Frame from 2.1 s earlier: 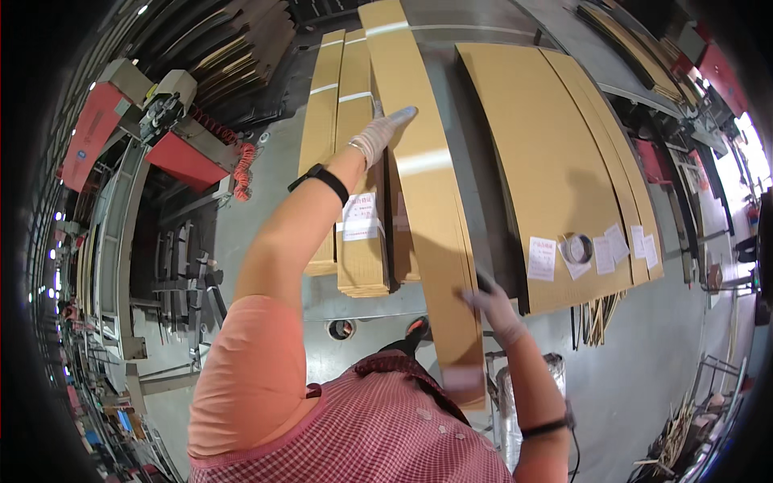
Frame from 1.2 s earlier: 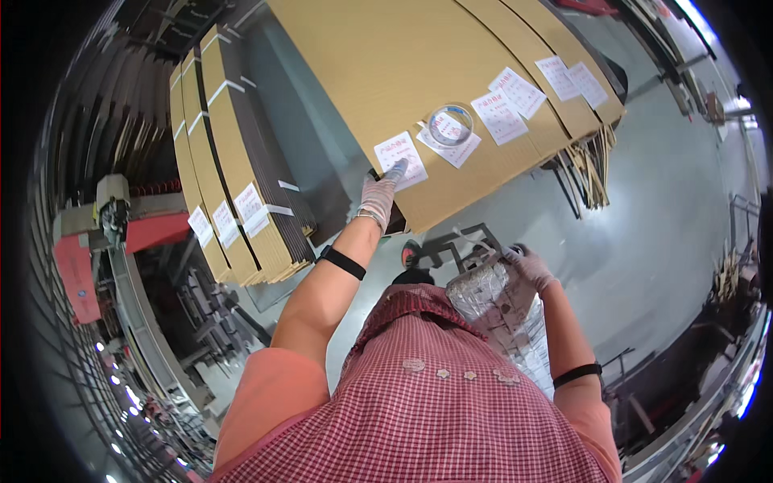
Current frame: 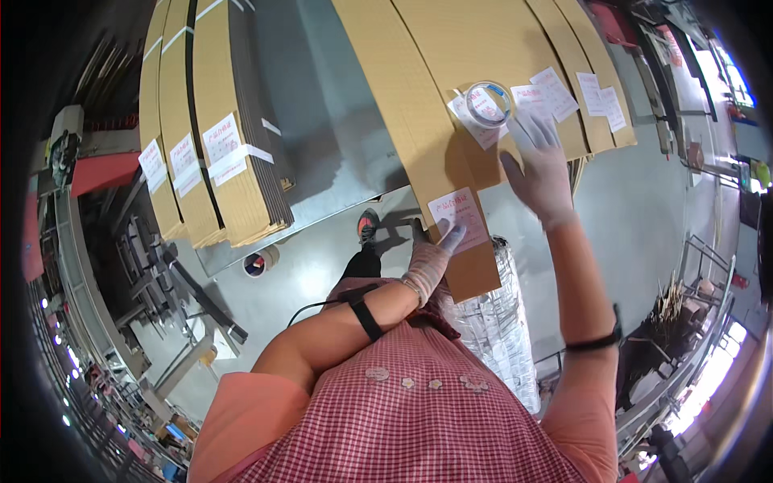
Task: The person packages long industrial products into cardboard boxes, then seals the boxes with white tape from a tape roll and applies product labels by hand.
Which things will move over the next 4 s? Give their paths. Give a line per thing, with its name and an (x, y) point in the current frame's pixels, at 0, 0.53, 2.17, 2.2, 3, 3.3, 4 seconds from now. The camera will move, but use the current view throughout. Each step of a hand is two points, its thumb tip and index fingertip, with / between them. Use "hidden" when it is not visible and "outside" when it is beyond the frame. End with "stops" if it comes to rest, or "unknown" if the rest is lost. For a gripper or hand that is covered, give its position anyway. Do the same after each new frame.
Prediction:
long cardboard bundle: (408, 127) (412, 132) (432, 159) (432, 159) (437, 206) (459, 218) (470, 272)
roll of white tape: (487, 104) (471, 258) hidden hidden (399, 276) (414, 267) (447, 246)
white product label with red print: (458, 220) (458, 217) (463, 222) (463, 222) (500, 364) stops
left hand: (459, 226)/(433, 215) (449, 283)/(430, 250) (447, 256)/(437, 230) (444, 255)/(435, 229) (413, 282)/(414, 288) (440, 247)/(449, 235) (441, 248)/(437, 241)
right hand: (508, 153)/(515, 126) (495, 297)/(486, 283) (486, 214)/(487, 211) (488, 213)/(489, 210) (489, 265)/(477, 248) (485, 217)/(468, 211) (448, 271)/(479, 204)

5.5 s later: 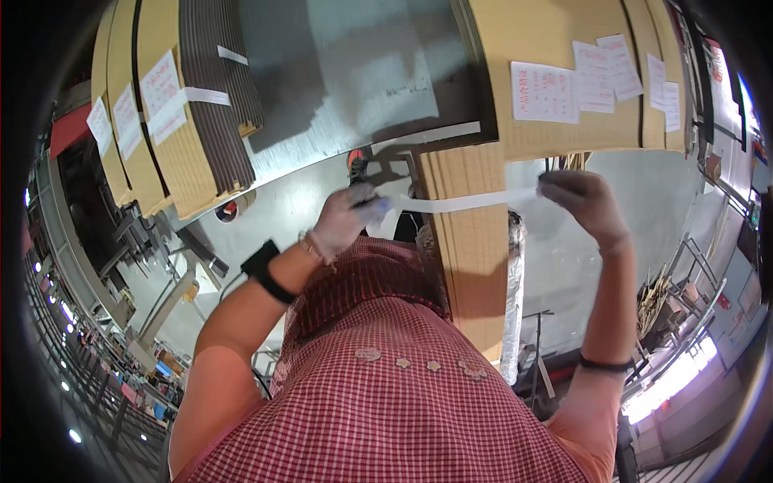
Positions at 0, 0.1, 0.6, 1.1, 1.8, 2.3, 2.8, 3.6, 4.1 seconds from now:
long cardboard bundle: (471, 260) (471, 260) (470, 276) (485, 317) (453, 302) (391, 357) (392, 327) (389, 364) (384, 325)
roll of white tape: (374, 209) (409, 192) (405, 198) (437, 215) hidden hidden hidden hidden hidden
white product label with red print: hidden hidden hidden hidden (479, 441) (434, 421) (401, 403) hidden hidden
left hand: (394, 210)/(395, 217) (426, 192)/(430, 190) (405, 184)/(410, 181) (447, 205)/(446, 178) (397, 199)/(416, 178) (373, 256)/(378, 253) (417, 349)/(418, 349) (351, 365)/(378, 342) (333, 245)/(362, 212)
right hand: (535, 200)/(529, 184) (518, 186)/(506, 176) (445, 233)/(481, 178) (441, 237)/(456, 195) (501, 322)/(497, 312) (421, 424)/(429, 396) (420, 336)/(416, 338) (423, 388)/(430, 375) (425, 363)/(440, 338)

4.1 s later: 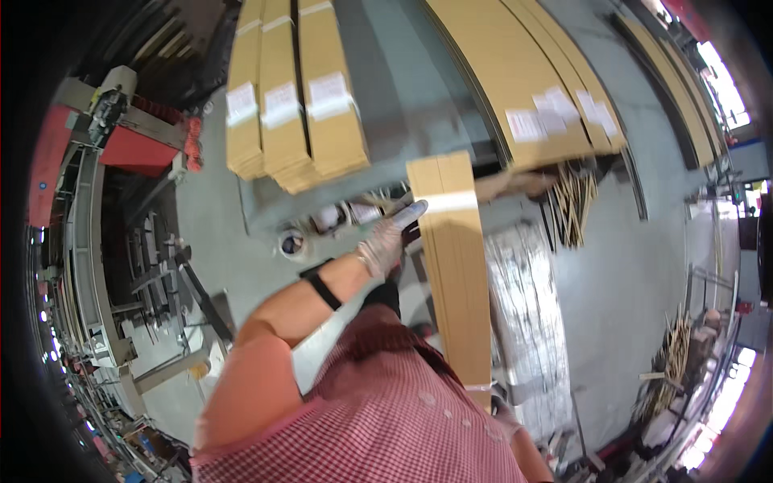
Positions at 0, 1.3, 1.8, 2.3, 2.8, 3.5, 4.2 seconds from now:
long cardboard bundle: (459, 290) (412, 81) stops
long cardboard bundle: (489, 72) (483, 63) (491, 74) (501, 107) (518, 125) (509, 154) (517, 120)
roll of white tape: hidden hidden hidden hidden (572, 192) (550, 197) (525, 203)
white product label with red print: (525, 126) (525, 126) (498, 123) (510, 147) (530, 181) (527, 204) (540, 165)
foil-wrapped support stand: (525, 320) (547, 280) (574, 251) stops
left hand: (419, 220)/(431, 215) (486, 143)/(443, 117) (487, 146)/(457, 142) (502, 170)/(494, 177) (520, 210)/(507, 212) (506, 240)/(507, 227) (520, 221)/(512, 204)
right hand: (476, 417)/(486, 393) (557, 239)/(563, 230) (523, 168)/(519, 176) (544, 188)/(545, 185) (557, 214)/(552, 197) (546, 195)/(536, 193) (537, 196)/(534, 177)

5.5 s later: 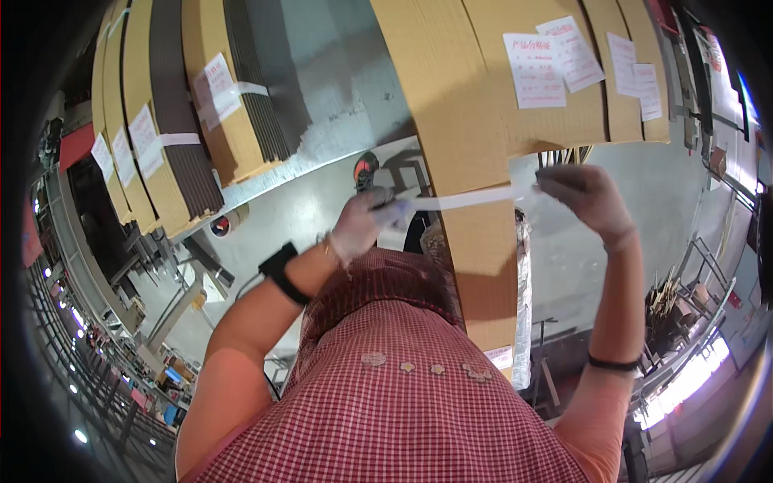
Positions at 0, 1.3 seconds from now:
long cardboard bundle: (461, 163) (480, 169)
left hand: (412, 206)/(413, 218) (465, 218)/(457, 190)
right hand: (537, 196)/(532, 179) (520, 185)/(519, 179)

